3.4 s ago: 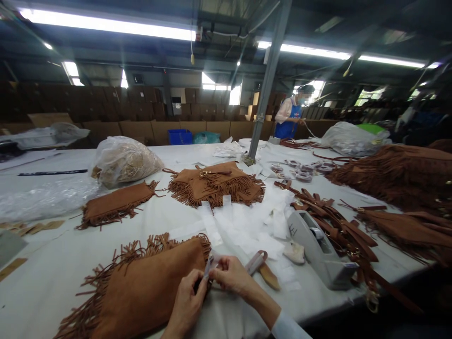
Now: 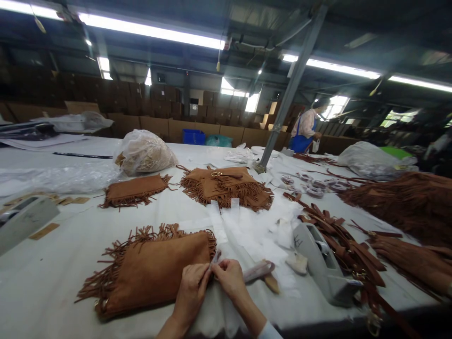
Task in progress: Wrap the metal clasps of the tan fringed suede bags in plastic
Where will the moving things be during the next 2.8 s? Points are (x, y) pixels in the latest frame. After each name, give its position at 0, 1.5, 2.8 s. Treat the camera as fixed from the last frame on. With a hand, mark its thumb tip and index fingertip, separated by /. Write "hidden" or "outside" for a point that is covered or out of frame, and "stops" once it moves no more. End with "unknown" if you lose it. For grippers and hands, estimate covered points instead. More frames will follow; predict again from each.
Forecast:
small clear plastic sleeve: (215, 261) (202, 256) (195, 269)
left hand: (209, 273)/(214, 268) (204, 266)/(205, 274) (192, 265)/(194, 267)
right hand: (214, 264)/(215, 274) (220, 248)/(214, 243) (233, 247)/(221, 251)

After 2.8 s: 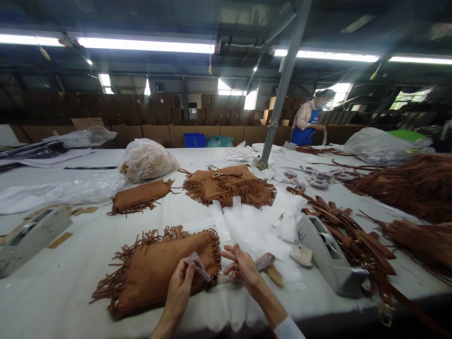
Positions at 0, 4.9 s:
tan fringed suede bag: (162, 271) (134, 213)
tan fringed suede bag: (226, 181) (177, 245)
left hand: (195, 262)/(198, 265) (206, 259)/(207, 263)
right hand: (233, 243)/(223, 248) (305, 258)/(306, 262)

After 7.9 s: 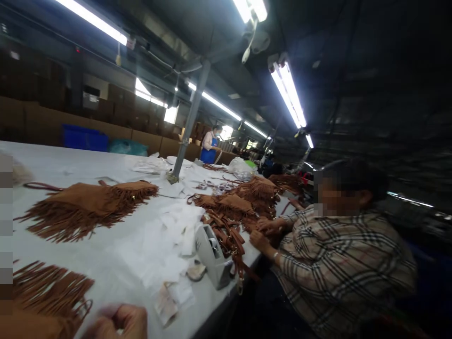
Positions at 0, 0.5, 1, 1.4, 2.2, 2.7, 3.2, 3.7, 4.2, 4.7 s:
long clear plastic sleeve: hidden hidden (80, 299) (85, 276) (55, 298) (81, 302) (59, 305) (71, 299) (71, 305) (85, 300)

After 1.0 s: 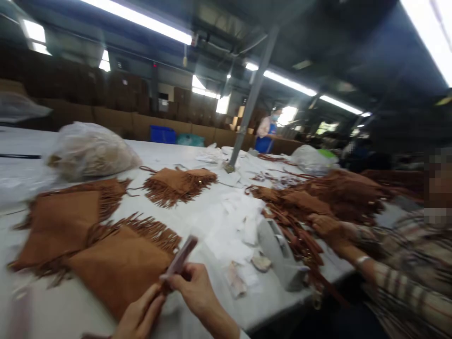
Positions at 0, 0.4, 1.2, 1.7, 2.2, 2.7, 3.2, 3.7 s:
tan fringed suede bag: (124, 266) (122, 265) (119, 260) (122, 256) (120, 260) stops
long clear plastic sleeve: (181, 258) (182, 242) (164, 250) (177, 259) (167, 256) (173, 255) (173, 259) (180, 259)
right hand: (165, 274)/(164, 279) (165, 269)/(163, 274) (153, 290)/(149, 304) (153, 298)/(142, 298) (155, 274)/(155, 287) (161, 266)/(160, 275) (167, 261)/(165, 275) (168, 270)/(169, 274)

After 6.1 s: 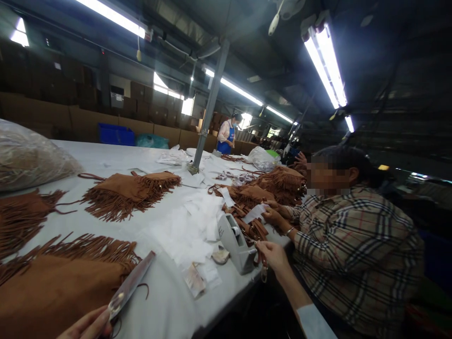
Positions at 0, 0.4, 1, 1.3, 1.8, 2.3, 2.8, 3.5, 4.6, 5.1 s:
tan fringed suede bag: hidden (34, 304) (45, 296) (41, 295) (39, 295) (34, 297) (39, 295) (54, 288) (49, 305) (50, 311)
long clear plastic sleeve: hidden (123, 288) (97, 291) (91, 290) (76, 293) (80, 282) (71, 285) (23, 317) outside outside
right hand: (257, 246)/(257, 254) (254, 269)/(255, 280) (113, 298)/(111, 315) (112, 297)/(113, 314) (128, 291)/(130, 285) (94, 306)/(104, 289) (78, 301)/(88, 288) outside (141, 307)/(145, 302) (144, 314)/(138, 310)

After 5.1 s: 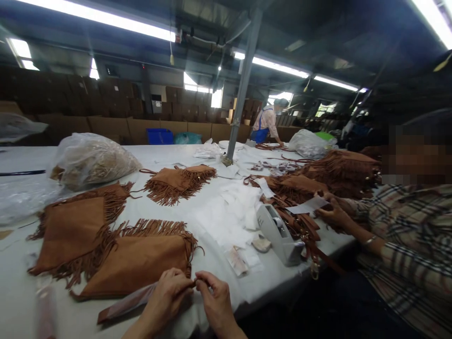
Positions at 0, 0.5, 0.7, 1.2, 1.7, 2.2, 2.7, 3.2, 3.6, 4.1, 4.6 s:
tan fringed suede bag: (138, 264) (129, 266) stops
small clear plastic sleeve: hidden hidden hidden hidden (241, 231) (195, 262) (192, 269) (191, 265) (191, 267) (189, 269) (187, 263)
left hand: (191, 288)/(194, 291) (174, 274)/(173, 270) (169, 282)/(167, 275) (175, 285)/(177, 281) (177, 280)/(179, 279) (173, 277)/(176, 288) (173, 279)/(176, 287) (173, 279)/(177, 285) (173, 279)/(176, 287) (173, 281)/(176, 288) (174, 283)/(177, 291)
right hand: (197, 281)/(192, 277) (261, 248)/(258, 241) (261, 248)/(256, 246) (244, 237)/(247, 243) (244, 232)/(243, 228) (195, 264)/(197, 263) (191, 264)/(194, 269) (187, 269)/(193, 269) (189, 265)/(192, 264) (191, 261)/(192, 262) (188, 259)/(189, 263)

